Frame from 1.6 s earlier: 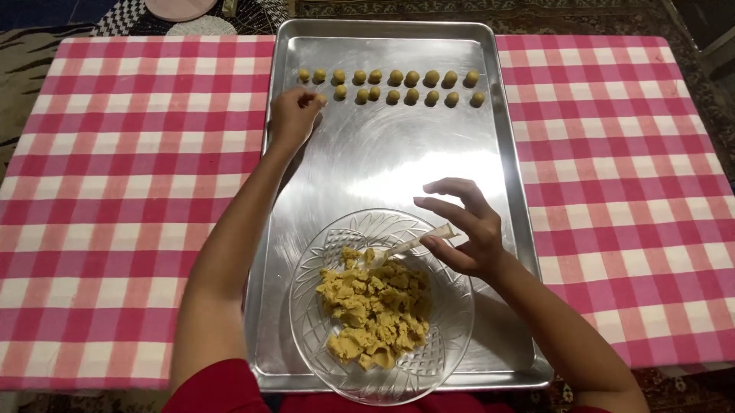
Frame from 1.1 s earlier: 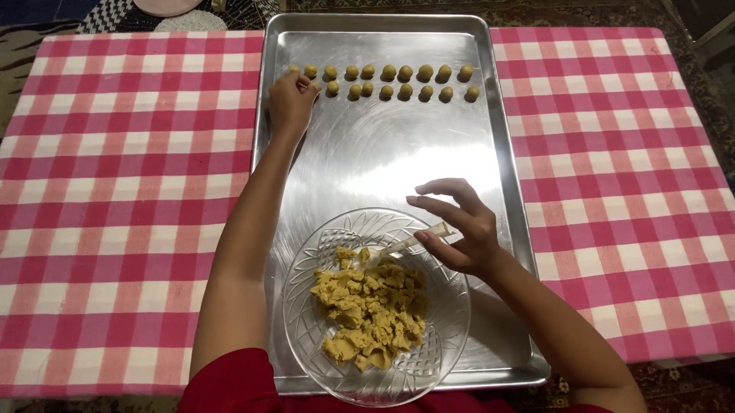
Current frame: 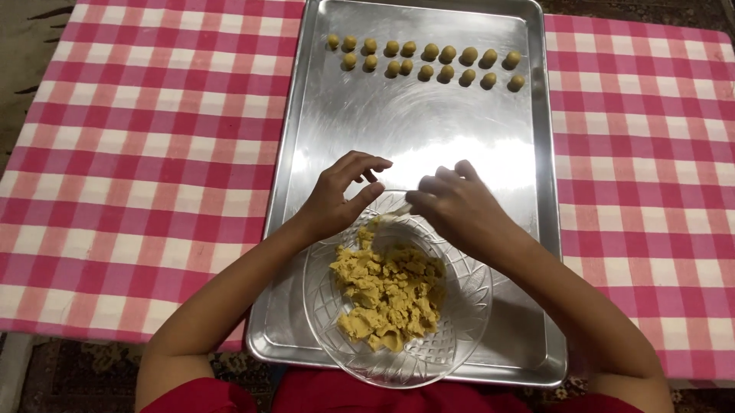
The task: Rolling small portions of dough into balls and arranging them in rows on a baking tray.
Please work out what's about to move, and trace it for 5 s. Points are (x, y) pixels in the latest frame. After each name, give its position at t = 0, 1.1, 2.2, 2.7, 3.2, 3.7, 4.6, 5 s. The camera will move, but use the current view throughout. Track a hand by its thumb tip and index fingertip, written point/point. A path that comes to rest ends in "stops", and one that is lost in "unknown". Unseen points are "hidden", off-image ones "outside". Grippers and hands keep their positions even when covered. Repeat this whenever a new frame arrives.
small yellow dough ball: hidden hidden (389, 238) (393, 242) (395, 236) (408, 212) (426, 214) (422, 219)
small white plastic spoon: (393, 215) (381, 239) (403, 228) (410, 227) (412, 224) (413, 227) hidden hidden
left hand: (382, 185)/(389, 164) (364, 279)/(393, 185) (384, 256)/(405, 189) (388, 263)/(406, 228) (379, 245)/(392, 234) (405, 222)/(413, 202) (424, 210)/(429, 192) (427, 215)/(433, 199)
right hand: (409, 213)/(414, 205) (396, 238)/(403, 236) (433, 227)/(433, 225) (435, 228)/(435, 224) (437, 228)/(435, 222) (433, 225)/(428, 216) (413, 223)/(416, 185) (411, 223)/(405, 193)

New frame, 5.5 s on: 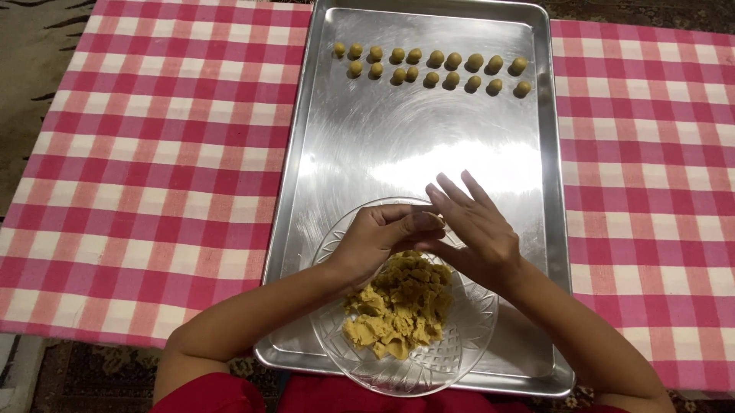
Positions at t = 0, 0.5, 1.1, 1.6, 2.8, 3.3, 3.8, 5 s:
left hand: (429, 216)/(439, 212) (417, 210)/(435, 222) (424, 206)/(441, 203) (433, 218)/(446, 214) (433, 214)/(442, 214) (428, 217)/(439, 213) (393, 173)/(461, 182) (408, 176)/(475, 161)
right hand: (417, 237)/(425, 194) (416, 237)/(418, 198) (415, 235)/(420, 186) (421, 230)/(413, 202) (425, 222)/(415, 187) (413, 234)/(416, 192) (422, 305)/(416, 200) (485, 403)/(453, 341)

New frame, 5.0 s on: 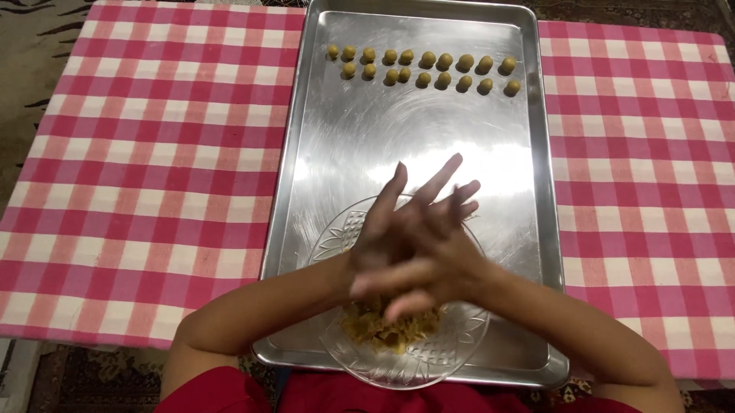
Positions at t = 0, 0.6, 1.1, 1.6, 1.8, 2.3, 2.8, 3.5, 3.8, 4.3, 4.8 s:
left hand: (400, 171)/(465, 156) (422, 169)/(486, 175) (433, 173)/(493, 186) (431, 161)/(469, 159) (415, 173)/(450, 152) (410, 203)/(448, 156) (444, 178)/(491, 173) (404, 155)/(466, 150) (426, 150)/(477, 157) (408, 150)/(473, 163) (411, 152)/(475, 159)
right hand: (477, 386)/(443, 322) (378, 309)/(346, 277) (376, 325)/(342, 287) (410, 338)/(363, 291) (433, 261)/(399, 172) (400, 326)/(362, 258) (391, 365)/(360, 320) (388, 309)/(363, 273) (373, 346)/(343, 320) (382, 322)/(359, 293) (395, 306)/(363, 279)

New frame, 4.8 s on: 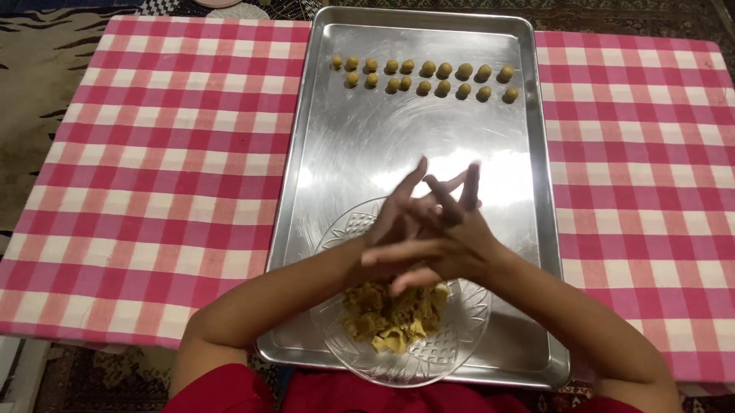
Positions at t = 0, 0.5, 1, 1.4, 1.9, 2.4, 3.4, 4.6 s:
small yellow dough ball: hidden hidden hidden hidden hidden (424, 233) hidden (429, 218)
left hand: (410, 156)/(473, 163) (430, 158)/(470, 149) (423, 189)/(468, 168) (442, 163)/(494, 181) (443, 173)/(493, 193) (424, 152)/(486, 167) (411, 185)/(480, 177) (435, 229)/(453, 212)
right hand: (396, 304)/(365, 277) (425, 254)/(398, 163) (387, 339)/(362, 273) (385, 343)/(351, 301) (372, 368)/(343, 338) (372, 349)/(351, 324) (399, 335)/(364, 285) (429, 222)/(442, 206)

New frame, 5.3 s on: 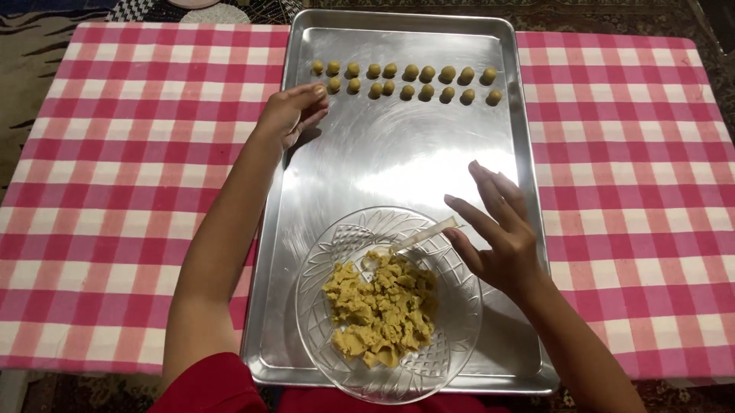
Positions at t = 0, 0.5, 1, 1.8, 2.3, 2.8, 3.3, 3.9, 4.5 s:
small white plastic spoon: (413, 240) (413, 240) (413, 240) (413, 240) (413, 240) (401, 258) (378, 273) (368, 280) (381, 271)
left hand: (319, 89)/(318, 84) (321, 89)/(322, 92) (322, 82)/(316, 75) (315, 83)/(316, 82) (343, 111)/(335, 85) (367, 211)/(375, 189) (360, 212)/(372, 194) (359, 208)/(375, 194) (353, 214)/(370, 204)
right hand: (445, 226)/(446, 201) (452, 220)/(449, 201) (452, 218)/(450, 198) (449, 221)/(451, 199) (431, 252)/(416, 226) (429, 262)/(421, 251) (397, 258)/(399, 263) (381, 282)/(390, 291) (402, 267)/(394, 265)

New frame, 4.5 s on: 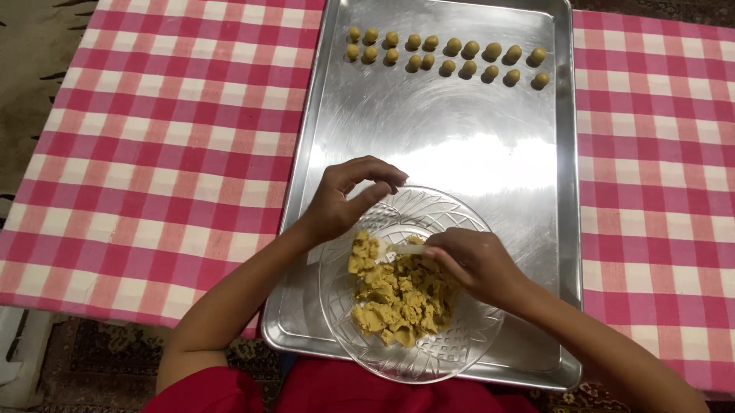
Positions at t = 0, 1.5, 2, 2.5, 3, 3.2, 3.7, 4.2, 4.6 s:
small white plastic spoon: (408, 249) (439, 228) (440, 230) (441, 229) (439, 241) (452, 246) hidden hidden hidden
small lump of yellow dough: hidden hidden hidden (390, 240) (384, 249) (423, 241) (458, 226) (453, 224) (462, 218)
left hand: (388, 187)/(406, 179) (406, 228)/(411, 197) (369, 252)/(389, 227) (365, 252)/(392, 251) (379, 263)/(390, 240) (430, 265)/(438, 236) (457, 234)/(472, 226) (452, 226)/(462, 215) (448, 220)/(459, 210)
right hand: (429, 248)/(421, 245) (467, 229)/(459, 227) (467, 235)/(464, 230) (468, 236)/(466, 231) (459, 252)/(462, 241) (461, 252)/(460, 221) (440, 244)/(453, 210) (441, 235)/(439, 203) (454, 235)/(446, 187)

